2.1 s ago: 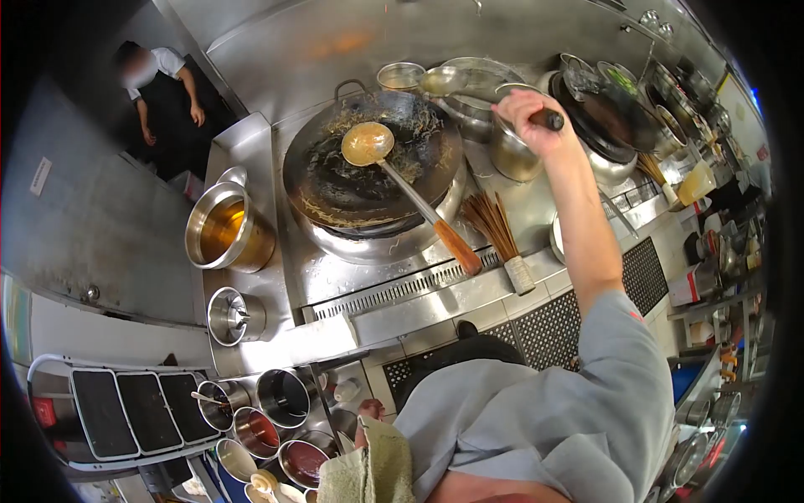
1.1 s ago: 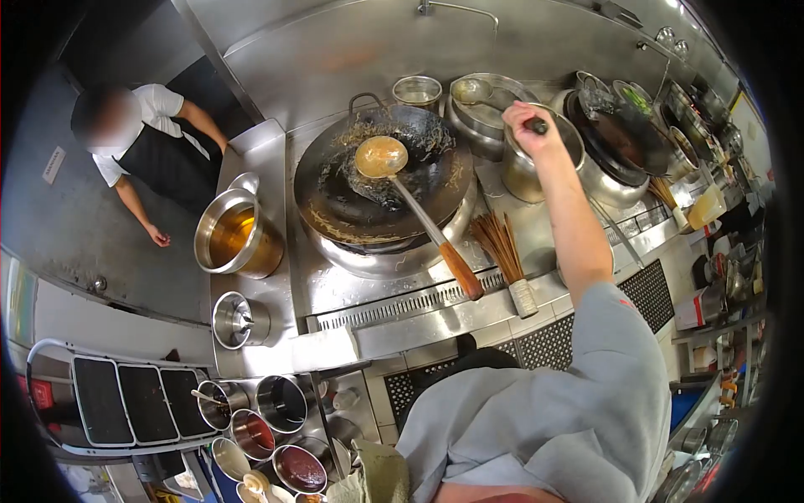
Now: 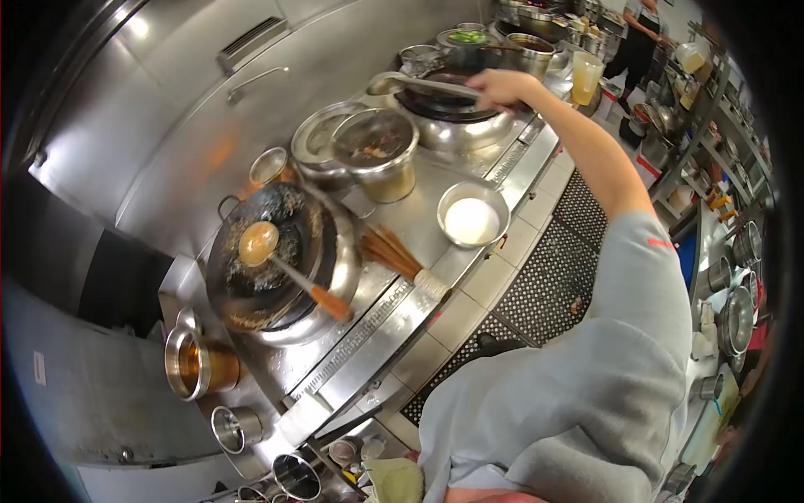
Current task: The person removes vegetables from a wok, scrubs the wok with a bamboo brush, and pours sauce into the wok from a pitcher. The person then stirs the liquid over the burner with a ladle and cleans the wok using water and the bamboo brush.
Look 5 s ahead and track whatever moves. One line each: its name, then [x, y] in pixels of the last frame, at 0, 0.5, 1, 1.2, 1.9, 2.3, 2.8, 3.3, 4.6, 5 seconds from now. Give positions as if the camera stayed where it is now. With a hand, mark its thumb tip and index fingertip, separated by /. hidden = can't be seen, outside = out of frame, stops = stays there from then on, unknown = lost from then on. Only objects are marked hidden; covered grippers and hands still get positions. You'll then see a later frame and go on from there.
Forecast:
steel ladle with orange wooden handle: [294, 274] [294, 274] [294, 274] [287, 278] [248, 341] [249, 331] [247, 331] [241, 334] [243, 326] [243, 319]
steel ladle with dark brown handle: [440, 87] [531, 178] [495, 190] stops
bamboo wok brush: [403, 260] [403, 260] [403, 260] [403, 260] [400, 254] [244, 227] [226, 221] [258, 257] [256, 228] [255, 229]
left hand: [399, 433]/[403, 434] [399, 416]/[401, 417] [304, 418]/[289, 418] [299, 422]/[293, 421] [264, 375]/[263, 369] [233, 359]/[245, 341] [233, 360]/[237, 346] [225, 362]/[231, 349] [236, 356]/[249, 349] [235, 349]/[248, 338]
right hand: [485, 110]/[470, 97] [564, 209]/[555, 186] [337, 272]/[343, 266] [294, 280]/[304, 295] [425, 284]/[420, 261] [271, 228]/[264, 241] [241, 244]/[237, 227] [272, 258]/[256, 248] [274, 231]/[261, 217] [272, 239]/[266, 222]

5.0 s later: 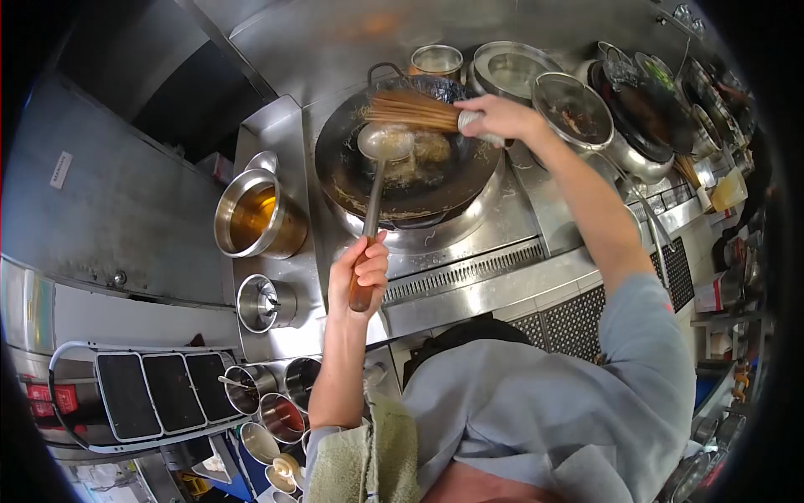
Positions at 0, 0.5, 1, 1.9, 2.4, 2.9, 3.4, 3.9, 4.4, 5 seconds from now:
steel ladle with orange wooden handle: [374, 204] [384, 216] [332, 216] [335, 211] [335, 212] [348, 216] [344, 210] [335, 282] [359, 330] [352, 318]
bamboo wok brush: [433, 116] [418, 154] [429, 63] [425, 141] [435, 119] [466, 107] [478, 90] [440, 104] [414, 164] [419, 106]
left hand: [360, 239]/[385, 234] [363, 250]/[398, 241] [308, 285]/[303, 273] [330, 266]/[317, 259] [318, 282]/[311, 274] [323, 277]/[314, 273] [347, 276]/[338, 286] [349, 352]/[344, 359] [378, 385]/[370, 392] [443, 231]/[438, 217]
right hand: [464, 140]/[456, 117] [455, 155]/[441, 144] [475, 97]/[458, 63] [466, 161]/[451, 131] [468, 145]/[458, 126] [499, 123]/[488, 105] [534, 131]/[515, 102] [480, 122]/[462, 96] [439, 175]/[428, 153] [438, 124]/[428, 104]

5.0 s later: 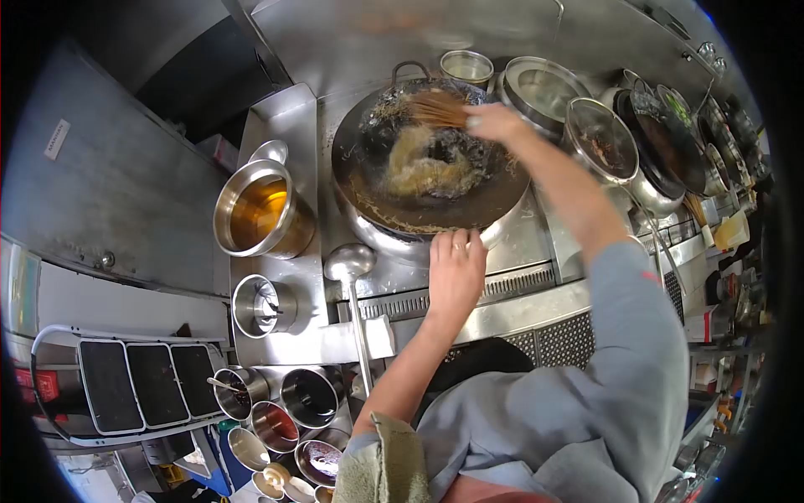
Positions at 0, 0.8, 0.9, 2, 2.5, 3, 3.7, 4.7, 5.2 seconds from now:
bamboo wok brush: [450, 113] [403, 133] [388, 152] [548, 272] [543, 264] [543, 264] [543, 264] [582, 240] [395, 141]
folded white cloth: hidden hidden [646, 494] [646, 494] [646, 494] [649, 471] [517, 376] [448, 251] [441, 243]
left hand: [478, 257]/[475, 242] [473, 240]/[465, 248] [475, 242]/[469, 246] [474, 272]/[475, 261] [546, 328]/[545, 322] [599, 426]/[596, 424] [491, 373]/[492, 350] [433, 228]/[448, 232] [438, 229]/[445, 225]
right hand: [473, 136]/[464, 114] [433, 162]/[434, 138] [425, 181]/[423, 155] [559, 328]/[571, 306] [622, 435]/[619, 432] [647, 476]/[652, 478] [545, 364]/[547, 337] [591, 302]/[599, 256] [419, 177]/[418, 149]

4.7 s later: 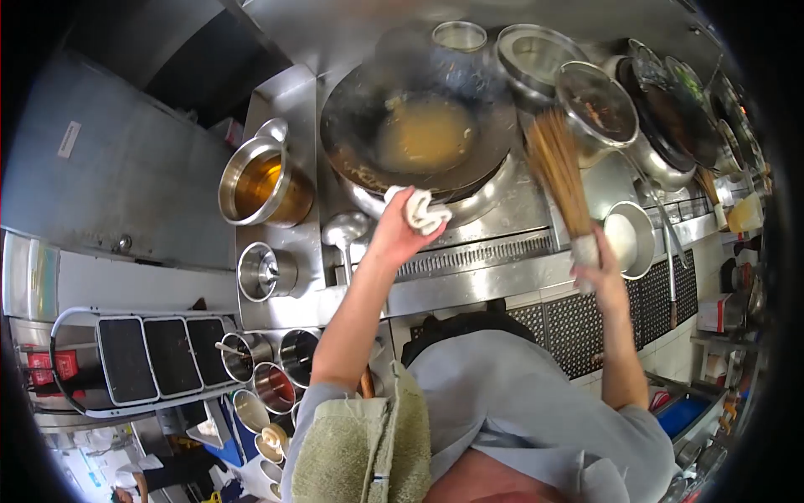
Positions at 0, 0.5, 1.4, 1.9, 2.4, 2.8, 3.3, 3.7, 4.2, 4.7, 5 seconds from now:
steel ladle with orange wooden handle: [349, 279] [349, 279] [349, 279] [349, 279] [349, 279] [349, 279] [349, 279] [349, 279] [349, 279] [404, 320] [467, 176]
bamboo wok brush: [568, 201] [381, 112] [408, 158] [496, 138] [518, 198] [503, 122] [465, 165] [545, 219] stops
large black two-handled wok: [418, 126] [418, 130] [417, 126] [400, 122] [392, 94] [381, 110] [389, 101] [407, 119] [420, 125] stops
folded white cloth: [421, 209] [417, 203] [401, 201] [373, 214] [374, 223] [375, 230] [386, 240] [425, 217] [480, 391] [351, 454] [425, 349]
left hand: [409, 188]/[425, 192] [417, 190]/[424, 186] [400, 188]/[407, 185] [372, 201]/[371, 194] [377, 212]/[366, 202] [380, 222]/[361, 210] [395, 232]/[360, 222] [417, 199]/[418, 196] [474, 378]/[471, 341] [337, 450]/[336, 411] [426, 346]/[412, 319]
right hand: [576, 267]/[587, 219] [400, 143]/[401, 117] [447, 174]/[425, 143] [525, 199]/[528, 155] [528, 240]/[538, 208] [519, 177]/[531, 133] [499, 206]/[494, 167] [554, 260]/[565, 236] [388, 372]/[389, 352] [436, 404]/[441, 400] [509, 285]/[506, 268]

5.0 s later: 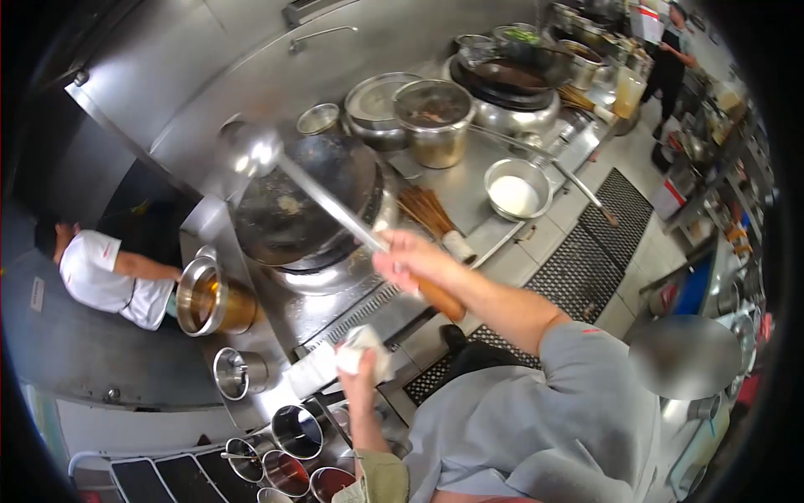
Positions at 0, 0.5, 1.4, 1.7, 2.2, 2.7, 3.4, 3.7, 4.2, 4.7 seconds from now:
steel ladle with orange wooden handle: [339, 214] [379, 107] [401, 187] [380, 114] [369, 103] [401, 178] [373, 112] [379, 100] [387, 167] [242, 214]
folded white cloth: [364, 353] [348, 286] [331, 258] [328, 297] [318, 351] [325, 343] [327, 347] [335, 361] [337, 340] [301, 332]
left hand: [368, 353]/[351, 341] [367, 289]/[334, 269] [337, 259]/[319, 245] [332, 296]/[312, 284] [302, 355]/[322, 327] [305, 339]/[330, 319] [309, 357]/[326, 327] [312, 364]/[342, 334] [314, 329]/[356, 304] [314, 336]/[297, 318]
right hand: [380, 257]/[374, 249] [373, 106]/[375, 109] [416, 197]/[401, 197] [372, 133]/[375, 130] [369, 89]/[363, 91] [401, 180]/[386, 187] [361, 119]/[361, 122] [373, 87]/[377, 89] [377, 188]/[381, 183] [379, 220]/[378, 209]

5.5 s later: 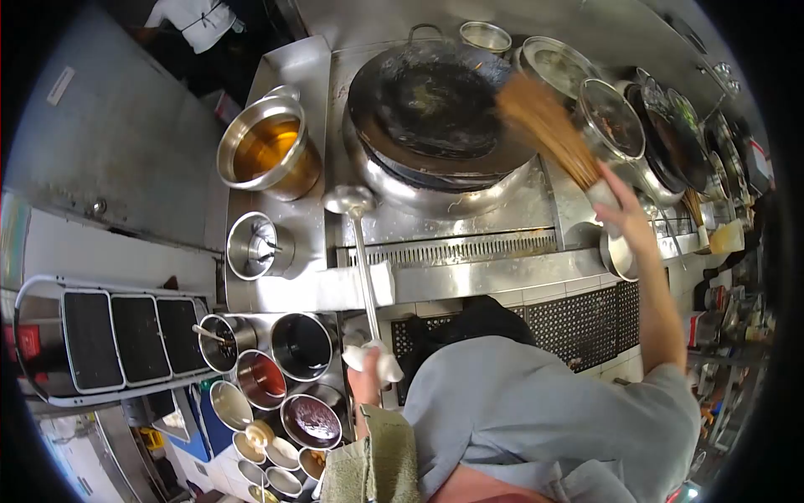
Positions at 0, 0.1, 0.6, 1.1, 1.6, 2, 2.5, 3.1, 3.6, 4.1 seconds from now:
bamboo wok brush: [563, 145] [539, 134] [513, 118] [435, 86] [448, 103] [478, 112] [512, 96] [457, 95] [458, 80] [429, 71]
folded white cloth: [374, 361] [388, 349] [507, 208] [511, 203] [510, 203] [511, 200] [512, 199] [506, 197] [507, 196] [491, 191]
left hand: [375, 355]/[369, 345] [400, 342]/[384, 328] [507, 219]/[499, 188] [505, 215]/[501, 184] [509, 213]/[502, 186] [508, 214]/[500, 190] [511, 211]/[504, 187] [510, 208]/[500, 188] [510, 207]/[499, 187] [494, 206]/[487, 186]
right hand: [600, 198]/[605, 160] [589, 175]/[578, 136] [528, 121]/[513, 110] [470, 109]/[462, 96] [481, 120]/[470, 101] [511, 126]/[498, 108] [531, 105]/[517, 89] [493, 105]/[482, 85] [488, 94]/[466, 65] [447, 105]/[436, 77]

